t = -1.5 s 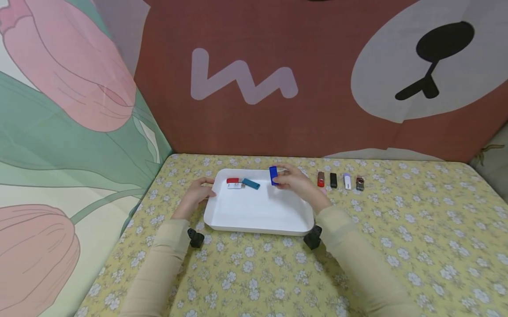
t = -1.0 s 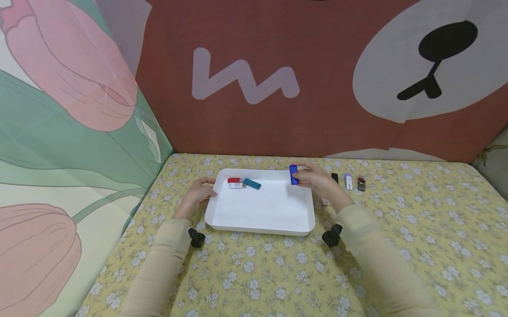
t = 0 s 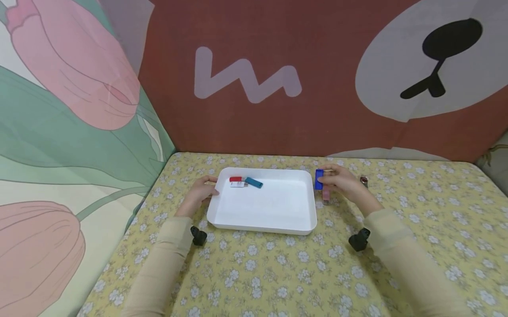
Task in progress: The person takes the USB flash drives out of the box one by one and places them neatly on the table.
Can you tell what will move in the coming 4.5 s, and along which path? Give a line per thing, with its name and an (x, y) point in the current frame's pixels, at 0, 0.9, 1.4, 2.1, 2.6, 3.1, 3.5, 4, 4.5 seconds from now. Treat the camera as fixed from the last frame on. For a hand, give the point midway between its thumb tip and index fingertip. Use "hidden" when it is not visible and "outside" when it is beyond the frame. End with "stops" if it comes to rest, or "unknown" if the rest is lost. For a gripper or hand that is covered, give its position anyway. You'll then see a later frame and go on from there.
blue USB flash drive: (319, 180) (332, 187) (337, 191) (339, 196) stops
right hand: (321, 172) (333, 181) (339, 187) (341, 190) stops

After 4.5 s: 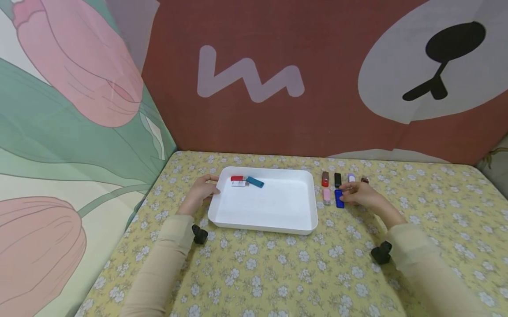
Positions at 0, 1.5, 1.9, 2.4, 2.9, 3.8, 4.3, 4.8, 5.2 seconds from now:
right hand: (342, 193) (288, 170) (272, 172) (262, 172) (259, 177) (261, 182) (260, 184) (263, 187) (264, 189)

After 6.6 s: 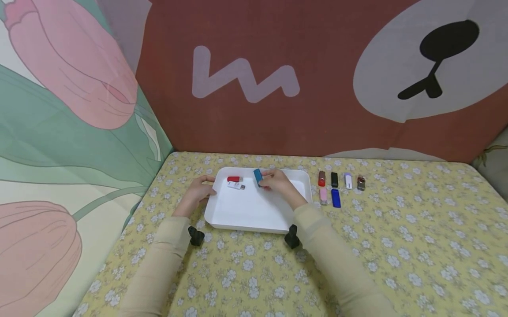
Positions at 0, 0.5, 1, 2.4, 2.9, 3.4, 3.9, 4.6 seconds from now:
teal USB flash drive: (258, 177) (263, 176) (266, 176) (275, 177) (284, 175) (292, 175) (305, 174) (319, 177)
right hand: (262, 179) (266, 174) (268, 173) (277, 171) (287, 169) (296, 169) (309, 168) (322, 170)

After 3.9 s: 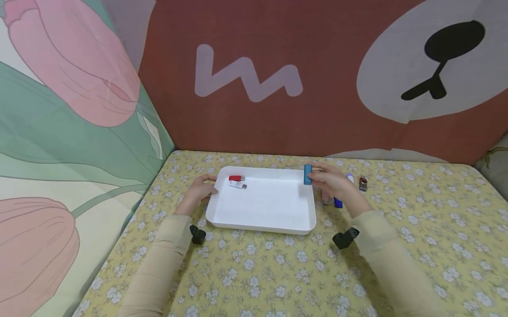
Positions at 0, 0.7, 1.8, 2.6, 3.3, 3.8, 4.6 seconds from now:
teal USB flash drive: (307, 174) (321, 177) (336, 180) (348, 186) (352, 189) (355, 192) (354, 199)
right hand: (311, 168) (324, 170) (336, 173) (349, 178) (356, 182) (358, 185) (358, 192)

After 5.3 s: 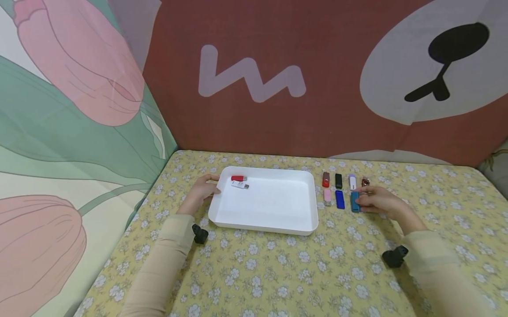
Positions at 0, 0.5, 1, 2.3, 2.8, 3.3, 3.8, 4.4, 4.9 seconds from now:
right hand: (357, 195) (357, 195) (358, 196) (328, 173) (287, 176) (267, 182) (262, 180) (253, 186) (251, 187)

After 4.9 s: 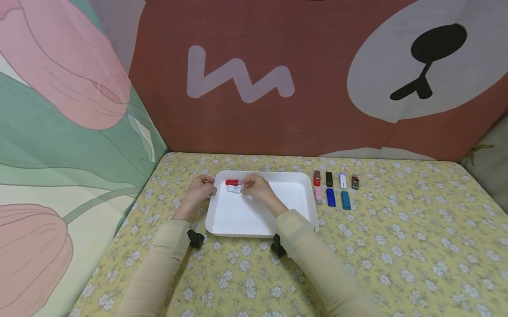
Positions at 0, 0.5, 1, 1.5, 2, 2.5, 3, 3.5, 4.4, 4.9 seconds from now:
white USB flash drive: (234, 188) (233, 189) (236, 190) (234, 190) (237, 186) (241, 179) (249, 179) (267, 174) (291, 177) (302, 176)
right hand: (243, 188) (242, 190) (244, 193) (242, 193) (243, 188) (245, 182) (255, 180) (273, 177) (293, 173) (304, 172)

